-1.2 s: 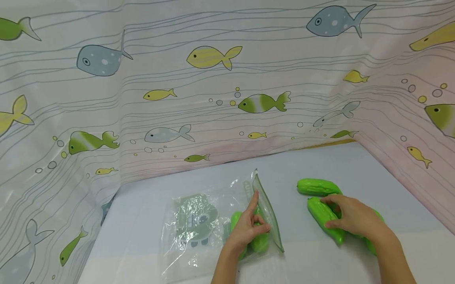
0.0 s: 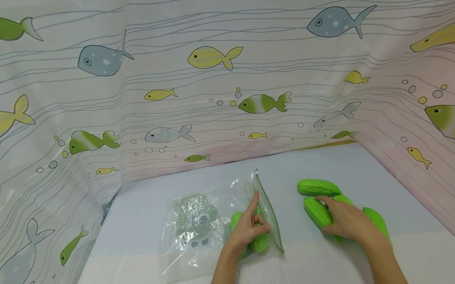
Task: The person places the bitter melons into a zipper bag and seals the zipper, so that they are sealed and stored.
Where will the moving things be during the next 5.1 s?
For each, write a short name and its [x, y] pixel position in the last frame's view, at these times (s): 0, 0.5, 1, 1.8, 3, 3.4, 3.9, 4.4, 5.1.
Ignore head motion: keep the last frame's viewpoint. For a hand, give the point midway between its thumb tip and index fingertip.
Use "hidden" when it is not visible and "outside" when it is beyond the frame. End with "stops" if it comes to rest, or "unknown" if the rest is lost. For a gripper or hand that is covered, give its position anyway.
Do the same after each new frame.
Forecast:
green bitter melon: [321, 216] [314, 204] [309, 199] [297, 200] [286, 206] [283, 210] [280, 215] [276, 217] [272, 218]
right hand: [316, 215] [312, 204] [306, 199] [295, 199] [281, 205] [279, 208] [274, 213] [270, 214] [270, 214]

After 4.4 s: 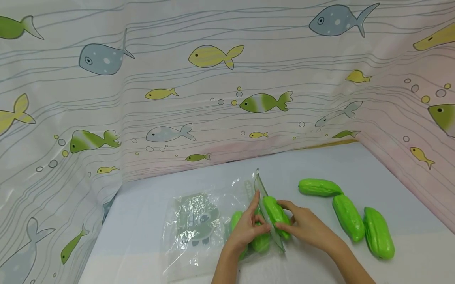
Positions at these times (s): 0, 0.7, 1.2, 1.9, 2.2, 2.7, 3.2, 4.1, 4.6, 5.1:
green bitter melon: [277, 217] [273, 218] [272, 218] [269, 226] [269, 227] [268, 227] [267, 228] [262, 232] stops
right hand: [272, 214] [271, 214] [270, 217] [268, 224] [268, 224] [267, 225] [267, 227] [269, 223] [280, 217] [289, 215]

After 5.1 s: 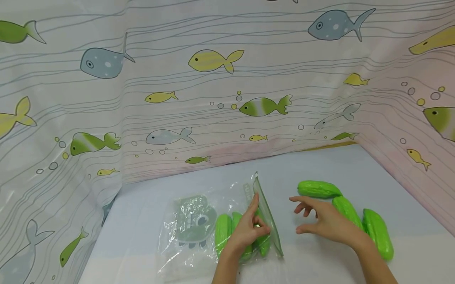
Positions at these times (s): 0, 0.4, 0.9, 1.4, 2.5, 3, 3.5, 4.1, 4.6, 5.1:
right hand: [289, 217] [296, 212] [304, 211] [312, 211] [315, 211] [317, 211] [322, 209] [333, 207] stops

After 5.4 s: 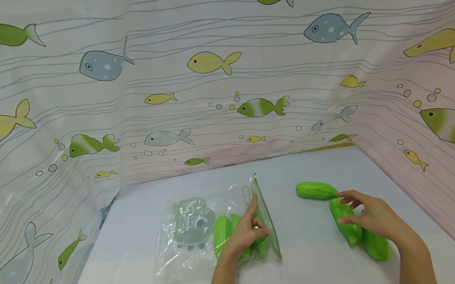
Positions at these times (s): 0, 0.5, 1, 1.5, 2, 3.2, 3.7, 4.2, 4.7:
green bitter melon: [346, 221] [346, 221] [346, 221] [346, 221] [345, 220] [334, 222] [326, 212] [312, 210] [301, 209]
right hand: [334, 209] [334, 209] [337, 211] [340, 214] [341, 214] [330, 218] [322, 209] [309, 205] [299, 205]

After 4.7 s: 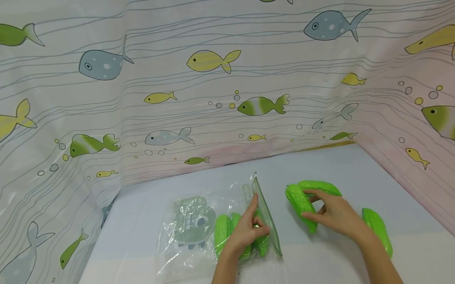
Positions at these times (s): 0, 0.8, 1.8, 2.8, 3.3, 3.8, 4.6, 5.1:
green bitter melon: [301, 207] [286, 212] [280, 218] [274, 223] [272, 224] [271, 224] [266, 228] [264, 232]
right hand: [300, 204] [283, 208] [276, 214] [272, 223] [273, 225] [271, 226] [268, 231] [267, 233]

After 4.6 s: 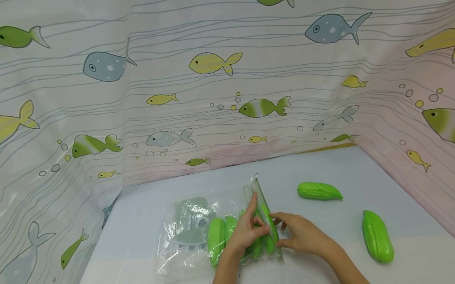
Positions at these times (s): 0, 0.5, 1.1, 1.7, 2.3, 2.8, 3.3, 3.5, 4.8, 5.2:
green bitter melon: [267, 230] [265, 233] [264, 237] stops
right hand: [269, 233] [268, 235] [272, 234] [278, 228] [292, 218] [300, 223] [307, 228] [307, 230] [313, 222] [311, 214]

